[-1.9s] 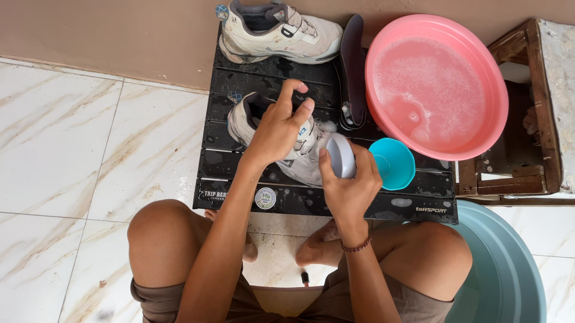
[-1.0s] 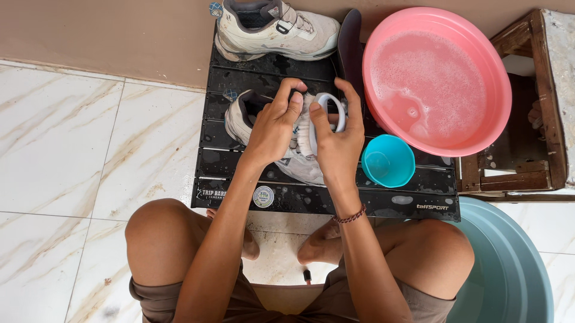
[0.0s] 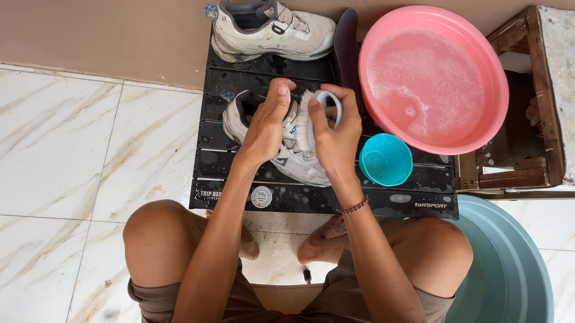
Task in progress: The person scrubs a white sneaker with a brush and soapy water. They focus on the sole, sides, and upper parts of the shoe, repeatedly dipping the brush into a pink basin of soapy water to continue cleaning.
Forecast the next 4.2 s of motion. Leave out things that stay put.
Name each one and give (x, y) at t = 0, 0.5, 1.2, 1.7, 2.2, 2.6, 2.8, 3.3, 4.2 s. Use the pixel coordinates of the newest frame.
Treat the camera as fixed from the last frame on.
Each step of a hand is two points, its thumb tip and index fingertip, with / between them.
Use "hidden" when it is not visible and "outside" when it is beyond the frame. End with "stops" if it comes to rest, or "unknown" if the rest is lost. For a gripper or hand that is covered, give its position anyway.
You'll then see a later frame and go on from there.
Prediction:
scrub brush with loop handle: (318, 120) (324, 121) (325, 130) (322, 118) (319, 93) (329, 152) (315, 103) (324, 94) (325, 117)
left hand: (282, 84)/(296, 86) (292, 115)/(298, 89) (290, 111)/(291, 89) (285, 111)/(292, 88) (291, 111)/(298, 95) stops
right hand: (317, 102)/(325, 89) (317, 112)/(324, 96) (315, 122)/(325, 106) (314, 107)/(322, 87) (315, 76)/(323, 63) (319, 140)/(327, 122) (312, 87)/(321, 69) (328, 79)/(340, 66) (322, 101)/(333, 86)

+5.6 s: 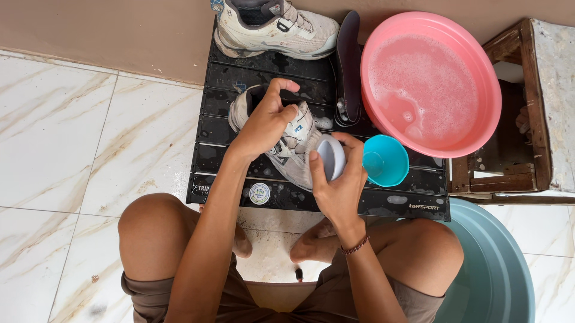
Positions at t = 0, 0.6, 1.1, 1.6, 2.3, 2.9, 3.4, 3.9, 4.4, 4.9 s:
scrub brush with loop handle: (327, 157) (303, 153) (300, 152) (312, 164) (302, 151) (310, 156) (325, 155) (313, 168) (316, 169) (317, 176)
right hand: (315, 154)/(334, 135) (285, 151)/(298, 131) (284, 155)/(297, 137) (296, 166)/(302, 148) (281, 156)/(294, 139) (291, 160)/(303, 143) (312, 145)/(324, 128) (309, 162)/(327, 143) (312, 159)/(327, 142) (315, 169)/(323, 150)

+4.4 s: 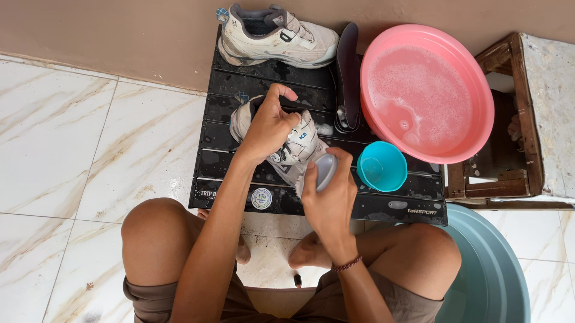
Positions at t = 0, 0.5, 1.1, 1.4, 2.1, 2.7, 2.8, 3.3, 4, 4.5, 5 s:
soapy white sneaker: (287, 145) (289, 144) (293, 142) (293, 143) (294, 145) (291, 145) (290, 143) (286, 152) (293, 146) (290, 127) (304, 131)
scrub brush with loop handle: (318, 174) (319, 181) (337, 142) (313, 182) (339, 180) (343, 161) (343, 157) (337, 155) (340, 142) (341, 149) (324, 161)
left hand: (296, 119)/(296, 101) (297, 116)/(296, 99) (298, 112)/(296, 98) (296, 113)/(293, 99) (299, 145)/(289, 136) (302, 119)/(295, 126) (297, 123)/(295, 131) (277, 140)/(284, 140) (265, 167)/(272, 137) (283, 148)/(268, 117) (297, 160)/(289, 138)
right hand: (314, 164)/(329, 147) (317, 174)/(325, 156) (346, 133)/(347, 120) (323, 175)/(326, 155) (353, 176)/(351, 155) (354, 156)/(357, 136) (355, 151)/(359, 132) (350, 149)/(352, 132) (353, 135)/(354, 119) (353, 145)/(356, 126) (323, 157)/(348, 145)

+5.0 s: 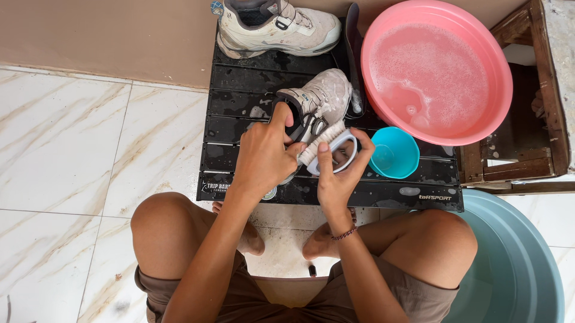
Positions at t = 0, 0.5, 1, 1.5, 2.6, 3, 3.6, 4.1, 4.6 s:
soapy white sneaker: (305, 118) (306, 121) (304, 122) (300, 115) (293, 107) stops
scrub brush with loop handle: (329, 149) (336, 144) (338, 129) (334, 132) (287, 175) (311, 146) (300, 161) (316, 127) (334, 98)
left hand: (300, 149)/(290, 127) (282, 178)/(292, 129) (281, 174)/(289, 130) (272, 152)/(271, 116) (274, 135)/(262, 147) (279, 131)/(268, 145) (280, 134)/(269, 146) (276, 133)/(265, 146) (274, 134)/(261, 145)
right hand: (327, 145)/(353, 131) (347, 127)/(357, 130) (347, 118)/(359, 116) (331, 119)/(349, 107) (273, 172)/(289, 152) (313, 136)/(328, 124) (294, 149)/(307, 134) (312, 118)/(323, 102) (330, 87)/(345, 73)

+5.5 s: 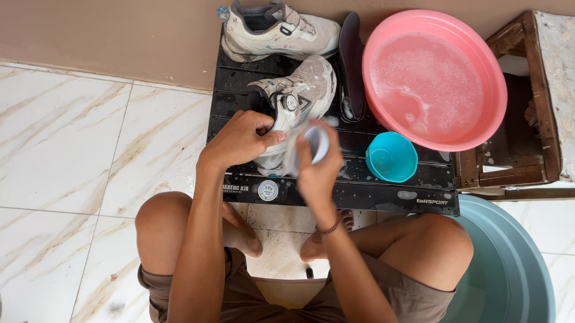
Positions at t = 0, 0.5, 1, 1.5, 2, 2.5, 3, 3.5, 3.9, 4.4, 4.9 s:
scrub brush with loop handle: (309, 149) (295, 170) (299, 160) (302, 157) (302, 155) (307, 146) (306, 150) (297, 165) (323, 120) (296, 156) (316, 152)
left hand: (277, 134)/(265, 146) (283, 138)/(272, 148) (284, 135)/(273, 148) (285, 137)/(273, 148) (279, 135)/(266, 147) (280, 136)/(268, 148) (279, 134)/(267, 147) (284, 136)/(272, 148) (289, 137)/(276, 148) (286, 135)/(273, 147) (296, 141)/(285, 152)
right hand: (302, 137)/(313, 121) (288, 163)/(302, 146) (288, 151)/(303, 135) (296, 148)/(308, 132) (295, 145)/(308, 136) (300, 136)/(312, 131) (299, 141)/(311, 138) (290, 158)/(304, 154) (317, 111)/(331, 111) (285, 152)/(301, 145) (313, 143)/(323, 145)

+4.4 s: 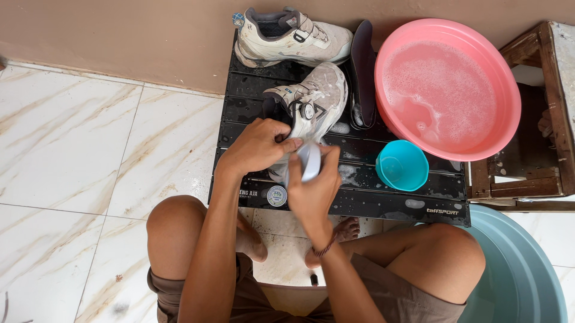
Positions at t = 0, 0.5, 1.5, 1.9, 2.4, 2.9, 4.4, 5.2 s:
soapy white sneaker: (306, 117) (311, 122) (340, 145) (339, 143) (344, 137) (342, 128) (336, 139) (338, 128)
scrub brush with loop handle: (306, 162) (326, 159) (387, 157) (382, 161) (400, 143) (375, 176) (431, 118) (357, 174)
left hand: (296, 141)/(283, 153) (307, 148)/(295, 158) (360, 124)/(339, 103) (355, 115)/(334, 107) (357, 121)/(343, 118) (347, 111)/(326, 109) (364, 132)/(336, 116) (349, 117)/(311, 107)
right hand: (295, 158)/(312, 151) (323, 150)/(333, 152) (390, 152)/(408, 122) (387, 143)/(402, 128) (376, 154)/(399, 139) (369, 167)/(394, 158) (420, 106)/(459, 82) (345, 164)/(382, 162)

